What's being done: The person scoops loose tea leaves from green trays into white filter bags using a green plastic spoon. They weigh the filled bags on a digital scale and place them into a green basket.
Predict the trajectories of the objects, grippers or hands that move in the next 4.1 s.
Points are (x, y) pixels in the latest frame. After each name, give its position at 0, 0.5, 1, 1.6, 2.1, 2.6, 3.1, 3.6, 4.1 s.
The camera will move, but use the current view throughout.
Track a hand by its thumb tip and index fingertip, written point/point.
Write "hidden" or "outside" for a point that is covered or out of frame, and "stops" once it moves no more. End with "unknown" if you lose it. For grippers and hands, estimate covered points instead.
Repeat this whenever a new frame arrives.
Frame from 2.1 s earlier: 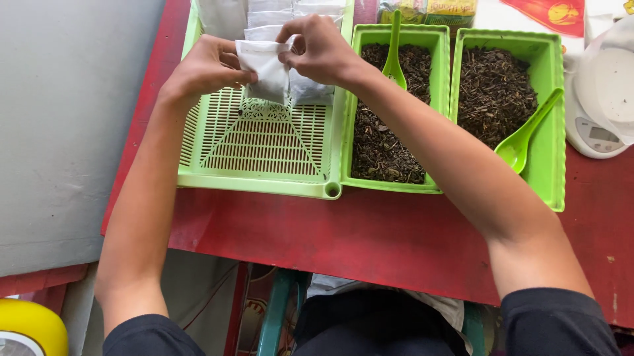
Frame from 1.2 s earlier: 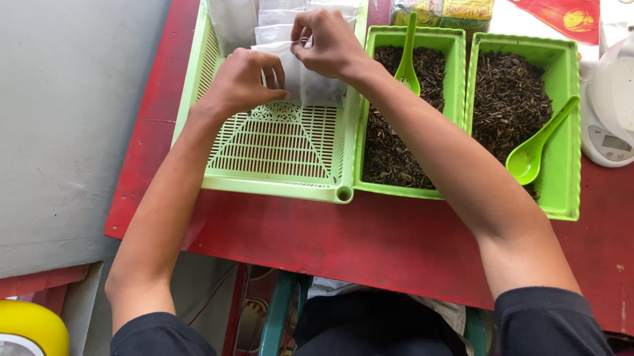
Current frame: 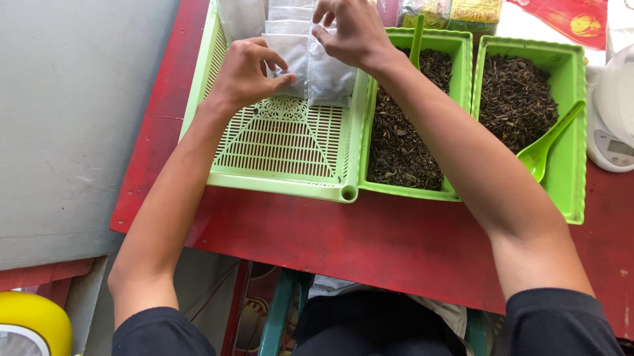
left hand: (298, 83)/(287, 71) (293, 93)/(288, 61) (296, 71)/(293, 40) (293, 102)/(296, 85) (301, 91)/(299, 70) (293, 69)/(301, 45) (303, 68)/(300, 32) (307, 94)/(314, 82) (272, 56)/(282, 55)
right hand: (313, 33)/(313, 26) (326, 67)/(331, 57) (329, 52)/(329, 45) (327, 105)/(323, 71) (327, 100)/(323, 68) (327, 90)/(321, 62) (331, 57)/(326, 44) (327, 56)/(314, 50) (335, 71)/(335, 61)

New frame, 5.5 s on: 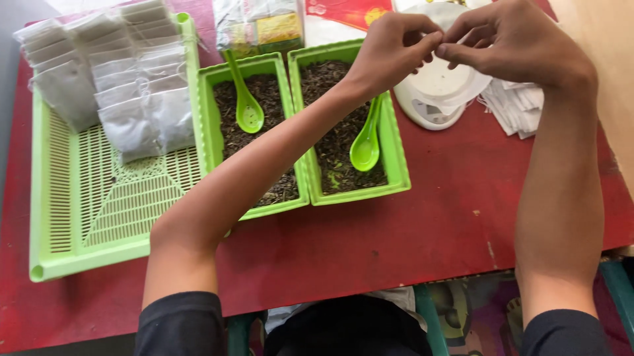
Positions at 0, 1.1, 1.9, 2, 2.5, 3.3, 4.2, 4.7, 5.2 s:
white drawstring filter bag: hidden (519, 50) (322, 22) (310, 31) (261, 71) (262, 86) (258, 65) (260, 66) (248, 59)
left hand: (441, 36)/(444, 47) (514, 34)/(515, 29) (318, 37)/(304, 45) (308, 52)/(299, 48) (233, 58)/(264, 58) (259, 86)/(265, 71) (252, 77)/(251, 64) (243, 72)/(250, 60) (220, 64)/(227, 47)
right hand: (438, 54)/(438, 53) (525, 39)/(532, 32) (346, 45)/(369, 16) (326, 54)/(346, 14) (275, 54)/(283, 48) (276, 105)/(263, 101) (273, 83)/(245, 15) (271, 70)/(250, 17) (281, 69)/(253, 22)

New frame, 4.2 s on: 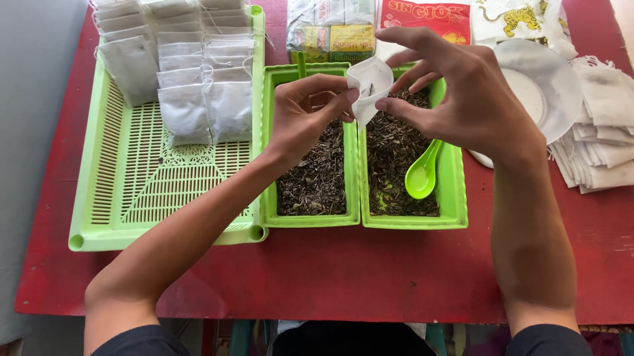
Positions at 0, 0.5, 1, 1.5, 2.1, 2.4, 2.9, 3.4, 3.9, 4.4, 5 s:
white drawstring filter bag: (369, 89) (372, 90) (358, 81) (361, 82) (359, 87) (354, 85) (371, 99) (366, 103) (363, 91) (359, 90) (357, 101)
green plastic spoon: (427, 164) (427, 164) (427, 164) (427, 164) (435, 142) (443, 88) (415, 108) (420, 101) (414, 90) (418, 85) (452, 57)
left hand: (356, 98)/(356, 85) (354, 94)/(357, 81) (330, 83)/(337, 65) (334, 83)/(339, 67) (340, 82)/(342, 67) (337, 79)/(338, 64) (359, 99)/(358, 92) (359, 100)/(354, 93) (350, 95)/(350, 86) (347, 94)/(349, 80) (356, 98)/(351, 88)
right hand: (380, 109)/(376, 38) (382, 95)/(380, 41) (392, 96)/(378, 45) (429, 119)/(425, 90) (456, 121)/(455, 114) (464, 79)/(472, 72) (423, 118)/(405, 98) (426, 98)/(427, 94) (418, 96)/(417, 84) (426, 85)/(424, 82) (474, 52)/(472, 41)

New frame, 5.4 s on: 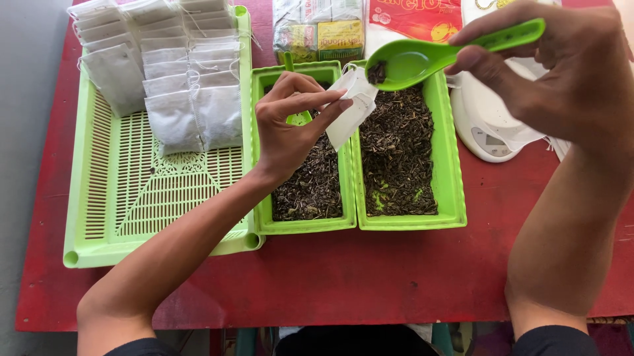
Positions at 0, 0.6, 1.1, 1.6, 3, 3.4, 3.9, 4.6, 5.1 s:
white drawstring filter bag: (350, 105) (342, 102) (338, 100) (338, 100) (346, 92) (344, 99) (348, 102) (344, 97) (344, 89)
green plastic spoon: (442, 55) (424, 43) (414, 60) (390, 66) (410, 81) (420, 70) (430, 44) (429, 45) (416, 90)
left hand: (348, 104)/(341, 91) (336, 95)/(333, 86) (329, 91)/(327, 85) (329, 90)/(327, 85) (336, 95)/(333, 84) (339, 98)/(333, 91) (342, 99)/(335, 93) (331, 92)/(329, 84) (333, 93)/(331, 72)
right hand: (454, 53)/(458, 37) (433, 53)/(435, 41) (422, 62)/(419, 48) (399, 71)/(390, 59) (419, 72)/(417, 71) (435, 58)/(433, 55) (448, 31)/(447, 31) (438, 46)/(445, 34) (420, 83)/(427, 82)

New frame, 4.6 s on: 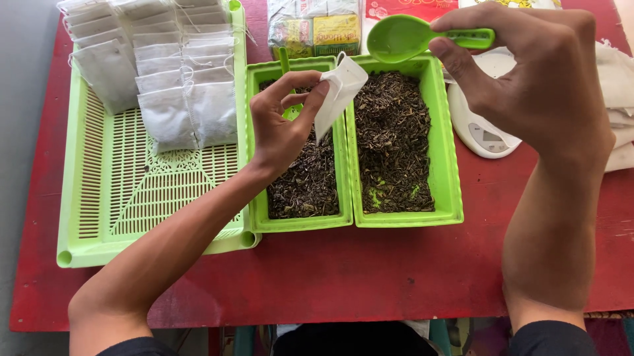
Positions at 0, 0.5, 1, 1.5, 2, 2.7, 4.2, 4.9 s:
white drawstring filter bag: (339, 93) (339, 84) (337, 87) (344, 108) (340, 92) (340, 90) (344, 99) (344, 106)
green plastic spoon: (424, 39) (411, 86) (394, 81) (394, 81) (403, 83) (415, 72) (427, 117) (405, 110)
left hand: (325, 88)/(324, 80) (327, 89)/(325, 68) (323, 86)/(322, 71) (333, 101)/(338, 91) (328, 89)/(329, 74) (329, 93)/(329, 75) (332, 92)/(330, 79) (333, 94)/(333, 81)
right hand: (433, 40)/(441, 27) (416, 79)/(423, 77) (401, 80)/(403, 73) (399, 75)/(400, 70) (410, 74)/(410, 74) (429, 58)/(428, 58) (426, 114)/(445, 116) (405, 105)/(414, 105)

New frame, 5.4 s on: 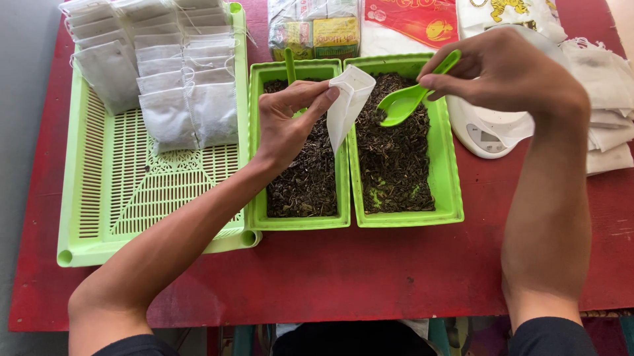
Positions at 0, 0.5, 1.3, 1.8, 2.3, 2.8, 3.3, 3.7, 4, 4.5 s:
white drawstring filter bag: (347, 103) (350, 98) (344, 96) (345, 91) (346, 90) (346, 92) (346, 95) (345, 97) (347, 98) (347, 107)
green plastic spoon: (414, 95) (445, 49) (443, 55) (461, 94) (442, 135) (442, 100) (435, 107) (423, 113) (417, 114) (438, 85)
right hand: (424, 86)/(424, 84) (461, 39)/(469, 35) (452, 55)/(465, 46) (459, 86)/(474, 84) (436, 120)/(449, 125) (441, 90)/(449, 92) (437, 96)/(447, 99) (426, 100)/(433, 105) (421, 104)/(424, 106) (457, 72)/(454, 66)

